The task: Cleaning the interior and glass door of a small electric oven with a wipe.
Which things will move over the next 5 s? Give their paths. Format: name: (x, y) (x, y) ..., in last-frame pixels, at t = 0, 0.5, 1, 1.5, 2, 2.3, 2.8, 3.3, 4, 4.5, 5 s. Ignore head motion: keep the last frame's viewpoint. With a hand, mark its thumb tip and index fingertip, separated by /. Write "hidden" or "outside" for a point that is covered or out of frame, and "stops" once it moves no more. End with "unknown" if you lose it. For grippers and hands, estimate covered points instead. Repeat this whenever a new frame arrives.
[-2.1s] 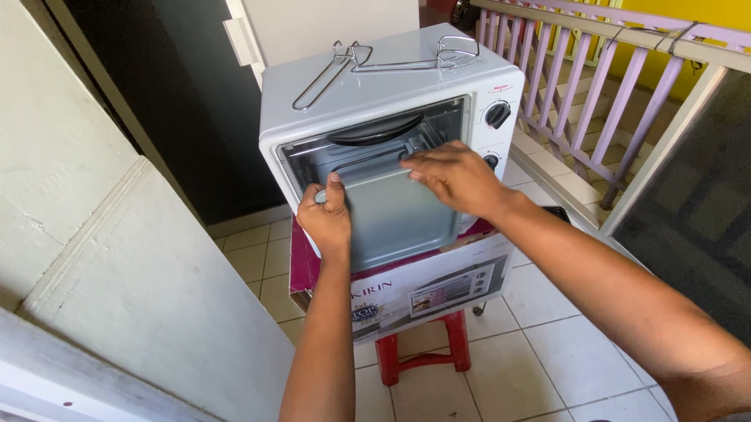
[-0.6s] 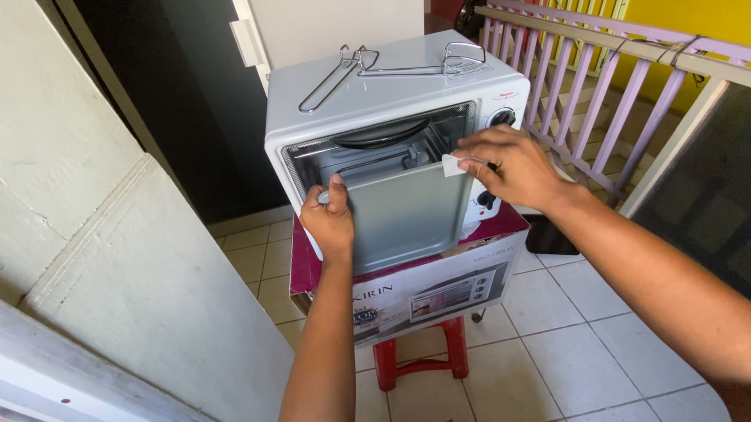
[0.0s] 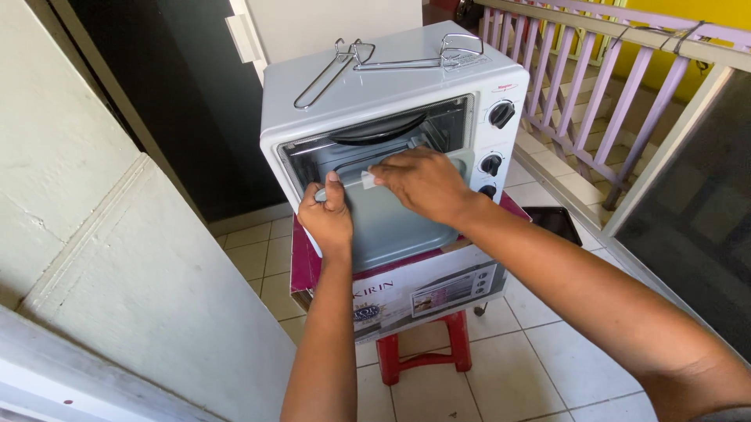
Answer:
grey baking tray: (393, 216) (397, 213) (397, 214) (413, 246) (410, 298) (463, 295) (506, 287) (523, 251) (596, 230) (604, 223) (550, 252)
white wipe: (368, 179) (451, 154) (460, 189) (453, 199) (495, 240) (558, 254) (608, 266) (636, 256) (731, 263) (730, 260) (673, 247)
glass oven door: (375, 156) (375, 156) (375, 156) (375, 156) (375, 156) (375, 156) (375, 156) (403, 182) (402, 228) (407, 243) (404, 285)
left hand: (332, 172)/(335, 196) (331, 172)/(333, 192) (316, 186)/(325, 202) (381, 229)/(360, 238) (333, 291)/(341, 305) (387, 281)/(395, 305) (425, 248)/(422, 246) (389, 172)/(375, 138) (421, 246)/(391, 210) (421, 258)/(407, 233) (420, 330)/(420, 311)
right hand: (380, 184)/(375, 174) (459, 154)/(454, 146) (459, 192)/(455, 187) (461, 201)/(464, 191) (505, 252)/(496, 247) (558, 266)/(548, 274) (606, 272)/(592, 279) (636, 265)/(617, 269) (735, 279)/(699, 272) (740, 274)/(697, 255) (675, 260)/(662, 276)

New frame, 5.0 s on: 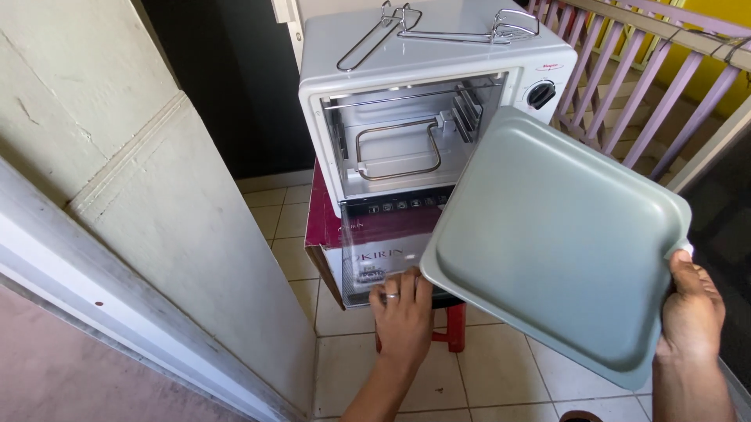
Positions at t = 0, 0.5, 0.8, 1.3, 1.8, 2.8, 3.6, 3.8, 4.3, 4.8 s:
grey baking tray: (559, 241) (515, 259) (492, 254) (457, 208) (430, 159) (419, 148) (414, 147) (415, 148) (433, 156) (441, 208)
white wipe: (684, 249) (626, 254) (606, 250) (553, 235) (496, 199) (469, 183) (460, 183) (461, 181) (501, 192) (543, 200)
glass oven door: (411, 250) (397, 253) (394, 275) (441, 259) stops
left hand: (420, 295)/(422, 276) (420, 312)/(424, 291) (431, 324)/(426, 296) (396, 256)/(387, 230) (352, 185)/(363, 170) (354, 168)/(353, 163) (349, 168)/(349, 164) (353, 166)/(357, 163) (359, 165)/(368, 167) (339, 215)/(348, 209)
right hand: (683, 262)/(667, 276) (630, 255)/(618, 268) (601, 250)/(582, 250) (548, 230)/(534, 230) (487, 194)/(477, 198) (459, 179)/(458, 191) (449, 178)/(454, 190) (450, 176)/(454, 188) (489, 188)/(485, 192) (547, 194)/(533, 193)

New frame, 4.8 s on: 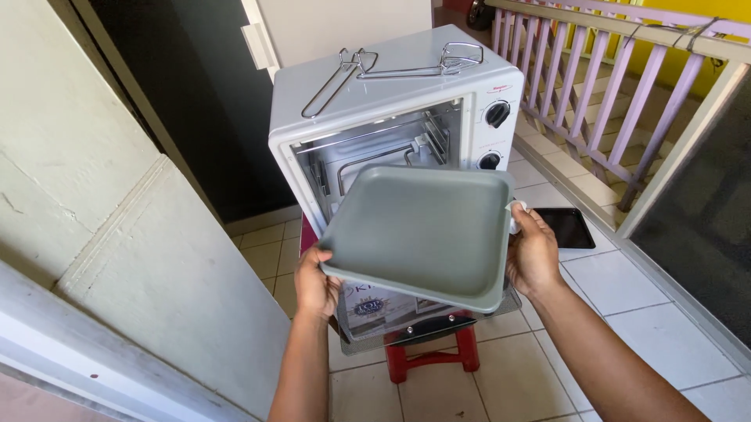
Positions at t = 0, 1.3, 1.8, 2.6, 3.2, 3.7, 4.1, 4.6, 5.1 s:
grey baking tray: (421, 231) (393, 177) (383, 163) (379, 152) stops
white wipe: (516, 212) (498, 169) (448, 185) (419, 170) (461, 206) (454, 219) (415, 260) (415, 224) (406, 273)
left hand: (323, 252)/(332, 243) (319, 216)/(328, 213) (312, 186)/(333, 189) (342, 171)/(356, 188) (337, 177)/(353, 190) (346, 252)/(323, 237) (341, 261)/(335, 262) stops
right hand: (519, 206)/(506, 206) (494, 167)/(481, 170) (445, 190)/(448, 186) (418, 177)/(425, 172) (461, 212)/(468, 211) (465, 232)/(457, 220) (428, 298)/(423, 256) (415, 264)/(422, 231) (432, 290)/(417, 259)

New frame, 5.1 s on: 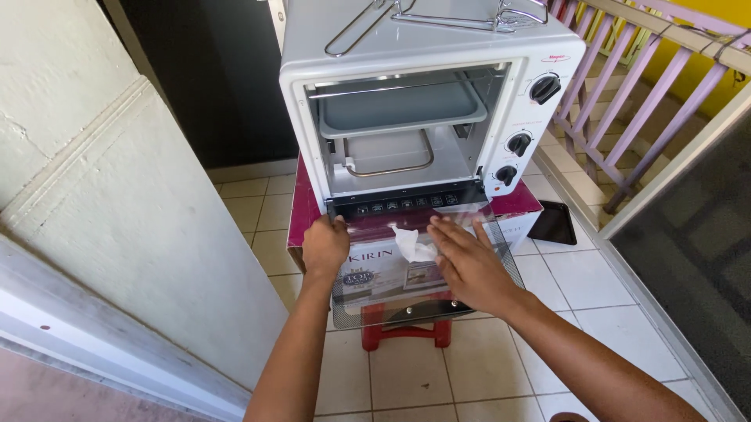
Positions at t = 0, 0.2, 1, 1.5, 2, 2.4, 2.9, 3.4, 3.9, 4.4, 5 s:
white wipe: (413, 245) (411, 244) (443, 241) (451, 254) (452, 252) (452, 255) (461, 265) (455, 255) (461, 252) (462, 253) (456, 251)
left hand: (340, 216)/(335, 227) (346, 219)/(324, 203) (407, 213)/(412, 222) (452, 253)/(448, 255) (451, 272)/(441, 249) (440, 237)/(428, 266) (433, 277)/(425, 281) (434, 269)/(437, 251) (453, 271)/(438, 239) (453, 270)/(438, 238) (412, 258)/(407, 232)
right hand: (439, 266)/(427, 232) (429, 261)/(417, 235) (467, 248)/(459, 234) (474, 249)/(462, 237) (470, 240)/(467, 252) (468, 240)/(483, 262) (494, 263)/(493, 254) (477, 256)/(479, 221) (481, 267)/(479, 251) (483, 265)/(473, 232) (441, 296)/(439, 250)

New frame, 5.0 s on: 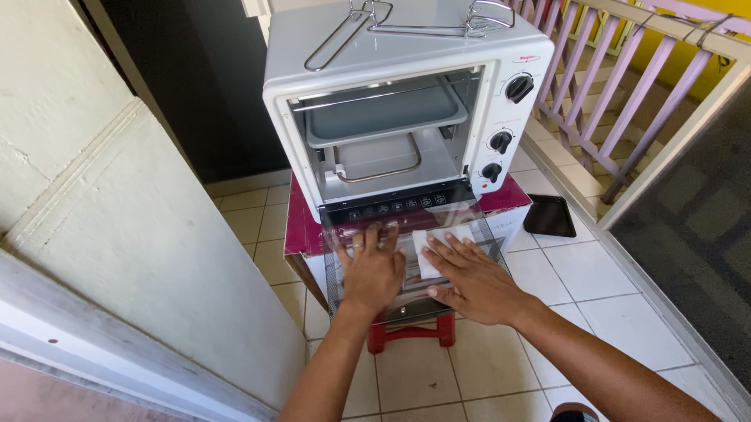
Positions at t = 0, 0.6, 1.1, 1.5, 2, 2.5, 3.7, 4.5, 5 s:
white wipe: (441, 249) (423, 237) (425, 209) (453, 229) (410, 212) (436, 195) (444, 186) (438, 183) (446, 199)
left hand: (400, 257)/(395, 232) (379, 225)/(368, 203) (379, 219)/(370, 199) (378, 214)/(368, 193) (376, 208)/(366, 189) stops
right hand: (429, 293)/(425, 248) (413, 277)/(410, 235) (403, 240)/(408, 204) (439, 263)/(439, 225) (397, 241)/(397, 209) (412, 218)/(421, 189) (424, 208)/(435, 181) (414, 200)/(427, 175) (433, 227)/(436, 197)

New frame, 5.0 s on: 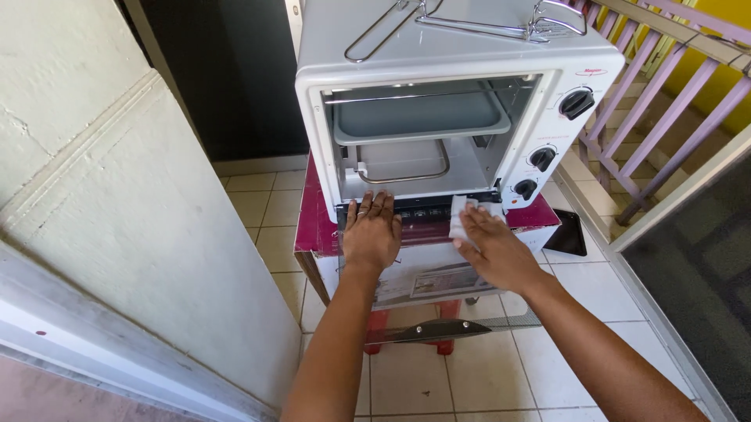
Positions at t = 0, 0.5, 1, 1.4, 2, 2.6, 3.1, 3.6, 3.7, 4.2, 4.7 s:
white wipe: (473, 217) (432, 236) (440, 222) (465, 226) (446, 245) (445, 267) (461, 227) (467, 251) (469, 222) (478, 262) (481, 263)
right hand: (456, 245)/(461, 213) (427, 266)/(421, 234) (430, 252)/(428, 219) (453, 255)/(452, 223) (444, 275)/(435, 241) (445, 309)/(432, 267) (445, 261)/(445, 222) (464, 286)/(457, 248) (459, 251)/(455, 217) (472, 304)/(464, 260) (471, 303)/(467, 259)

